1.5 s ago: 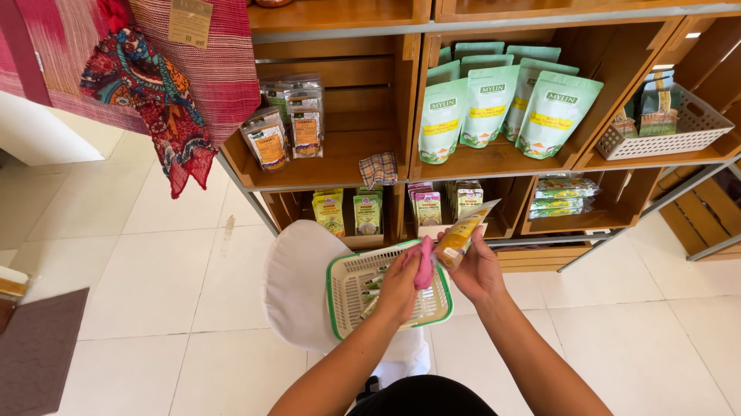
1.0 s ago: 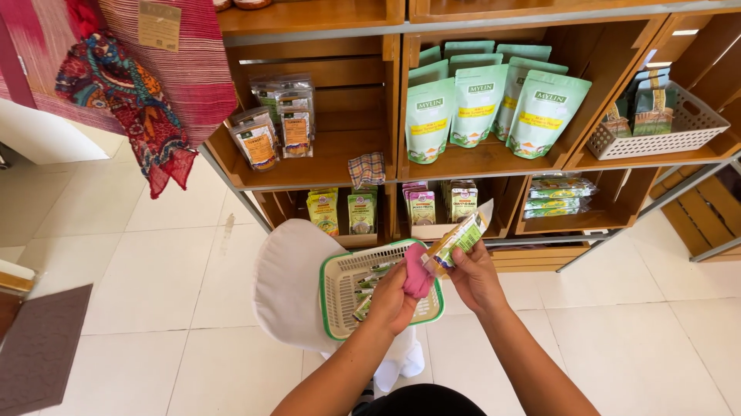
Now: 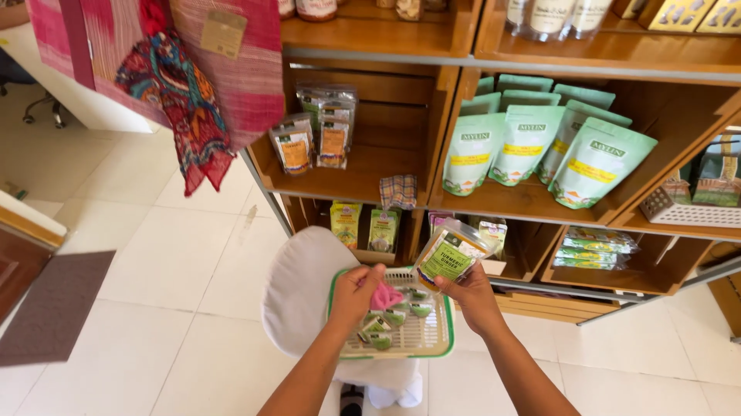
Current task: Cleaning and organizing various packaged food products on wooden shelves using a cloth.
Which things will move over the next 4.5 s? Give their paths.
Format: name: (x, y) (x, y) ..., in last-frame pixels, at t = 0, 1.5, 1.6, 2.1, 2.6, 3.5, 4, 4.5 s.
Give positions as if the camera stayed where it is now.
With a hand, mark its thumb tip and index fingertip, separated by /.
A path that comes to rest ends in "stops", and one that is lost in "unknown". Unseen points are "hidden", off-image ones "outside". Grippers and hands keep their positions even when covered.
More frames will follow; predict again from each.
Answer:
pink cloth: (386, 297) (401, 162) (400, 158) (397, 161) (397, 168) (385, 265) (410, 335) (389, 348)
green-label turmeric ginger pouch: (450, 255) (401, 123) (401, 119) (403, 117) (408, 121) stops
left hand: (381, 269)/(378, 286) (395, 141)/(399, 133) (396, 137)/(401, 130) (395, 140)/(399, 126) (394, 146)/(392, 133) (380, 259)/(381, 252) (404, 349)/(409, 317) (385, 346)/(388, 334)
right hand: (439, 278)/(448, 257) (413, 140)/(427, 125) (407, 148)/(427, 129) (413, 150)/(415, 134) (413, 156)/(417, 137) (402, 261)/(389, 258) (423, 337)/(414, 331) (403, 337)/(406, 335)

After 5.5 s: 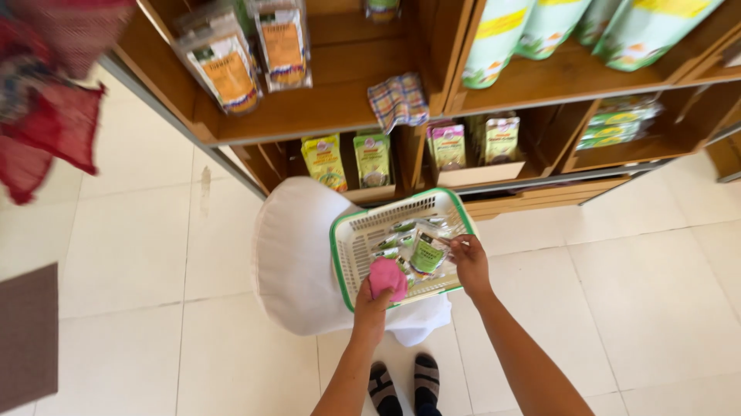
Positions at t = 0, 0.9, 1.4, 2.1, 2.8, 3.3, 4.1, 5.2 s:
pink cloth: (387, 280) (405, 295) (540, 412) (655, 381) outside outside (520, 385) (452, 347)
green-label turmeric ginger pouch: (427, 253) (484, 285) (525, 331) (591, 409) (578, 343) (540, 305) (508, 293) (497, 313)
left hand: (391, 288)/(384, 268) (407, 315)/(412, 270) (496, 410)/(552, 398) (598, 390)/(668, 360) outside outside outside/(531, 396) (414, 365)/(457, 337)
right hand: (454, 242)/(454, 241) (484, 306)/(480, 259) (568, 328)/(510, 305) outside/(568, 354) (681, 355)/(562, 328) (577, 309)/(543, 294) (536, 301)/(502, 277) (570, 307)/(474, 273)

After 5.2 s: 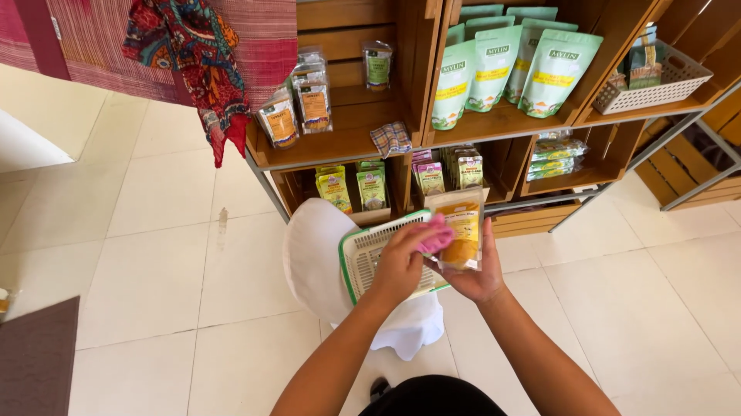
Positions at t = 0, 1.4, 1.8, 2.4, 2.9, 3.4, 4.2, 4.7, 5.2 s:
pink cloth: (434, 237) (417, 240) (385, 191) (362, 112) (355, 88) (359, 92) (363, 96) (367, 104) (416, 216)
green-label turmeric ginger pouch: (459, 231) (436, 212) (412, 165) (372, 88) (368, 73) (375, 80) (376, 81) (389, 64) (389, 64)
left hand: (415, 252)/(436, 229) (405, 260)/(420, 240) (384, 198)/(388, 176) (362, 113)/(359, 96) (355, 93)/(352, 76) (358, 98)/(357, 80) (365, 106)/(361, 87) (369, 110)/(357, 98) (409, 209)/(403, 203)
right hand: (493, 219)/(445, 213) (448, 225)/(427, 222) (417, 174)/(420, 162) (378, 94)/(382, 80) (373, 80)/(383, 67) (379, 84)/(390, 75) (376, 103)/(377, 90) (395, 123)/(394, 114) (425, 216)/(423, 211)

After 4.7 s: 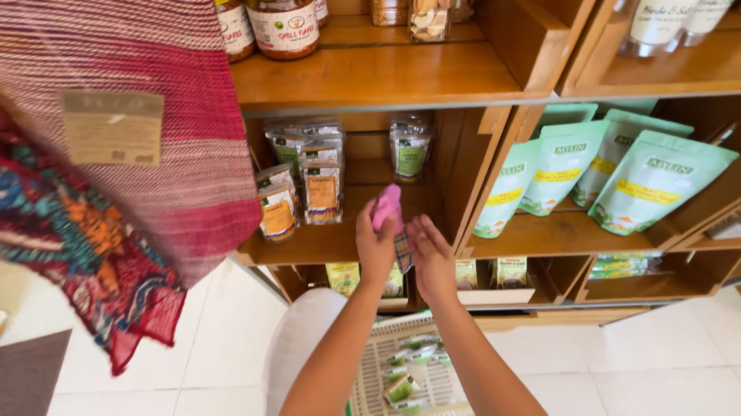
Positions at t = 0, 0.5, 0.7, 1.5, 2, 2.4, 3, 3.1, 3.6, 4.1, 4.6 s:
pink cloth: (388, 209) (439, 366) (452, 413) outside outside outside outside outside outside outside outside
green-label turmeric ginger pouch: hidden hidden hidden hidden (418, 397) (466, 413) outside outside outside outside outside
left hand: (389, 217)/(376, 200) (429, 362)/(423, 346) (452, 415)/(451, 385) (392, 410)/(395, 406) outside outside/(428, 412) outside outside outside outside outside
right hand: (422, 234)/(423, 217) (452, 365)/(449, 353) (451, 405)/(448, 397) (419, 407)/(416, 385) (430, 393)/(435, 393) (510, 410)/(501, 406) outside outside outside outside outside

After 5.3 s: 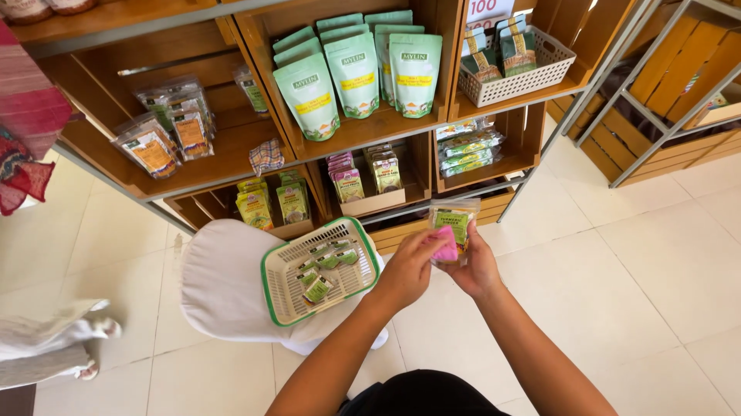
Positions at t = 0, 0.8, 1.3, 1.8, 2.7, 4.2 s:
pink cloth: (445, 245) (405, 248) (332, 229) (243, 170) hidden hidden
green-label turmeric ginger pouch: (453, 228) (445, 211) (347, 213) (253, 143) (260, 100) (262, 99)
left hand: (427, 262)/(445, 241) (404, 253)/(399, 237) (329, 227)/(333, 212) (240, 174)/(239, 154) (249, 113)/(249, 102) (262, 118)/(256, 107)
right hand: (475, 221)/(448, 219) (441, 223)/(444, 206) (360, 223)/(353, 214) (261, 158)/(264, 140) (273, 109)/(279, 93) (272, 119)/(276, 98)

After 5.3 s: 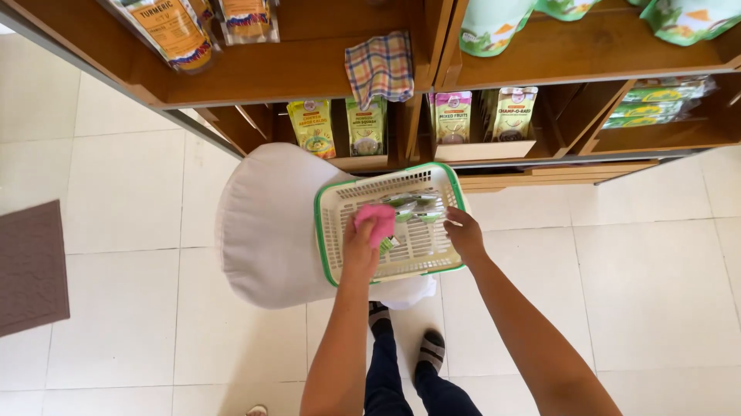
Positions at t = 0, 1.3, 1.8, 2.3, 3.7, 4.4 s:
pink cloth: (375, 223) (374, 256) (408, 266) (429, 304) outside (638, 274)
green-label turmeric ginger pouch: (388, 244) (412, 247) (471, 278) (478, 253) (555, 211) (597, 166)
left hand: (370, 219)/(367, 211) (375, 259)/(371, 244) (399, 257)/(401, 230) (408, 265)/(439, 232) (614, 259)/outside (574, 338)/(649, 308)
right hand: (445, 223)/(448, 209) (427, 237)/(429, 238) (510, 246)/(501, 246) (590, 190)/(550, 171) (522, 240)/(526, 183) (590, 221)/(564, 167)

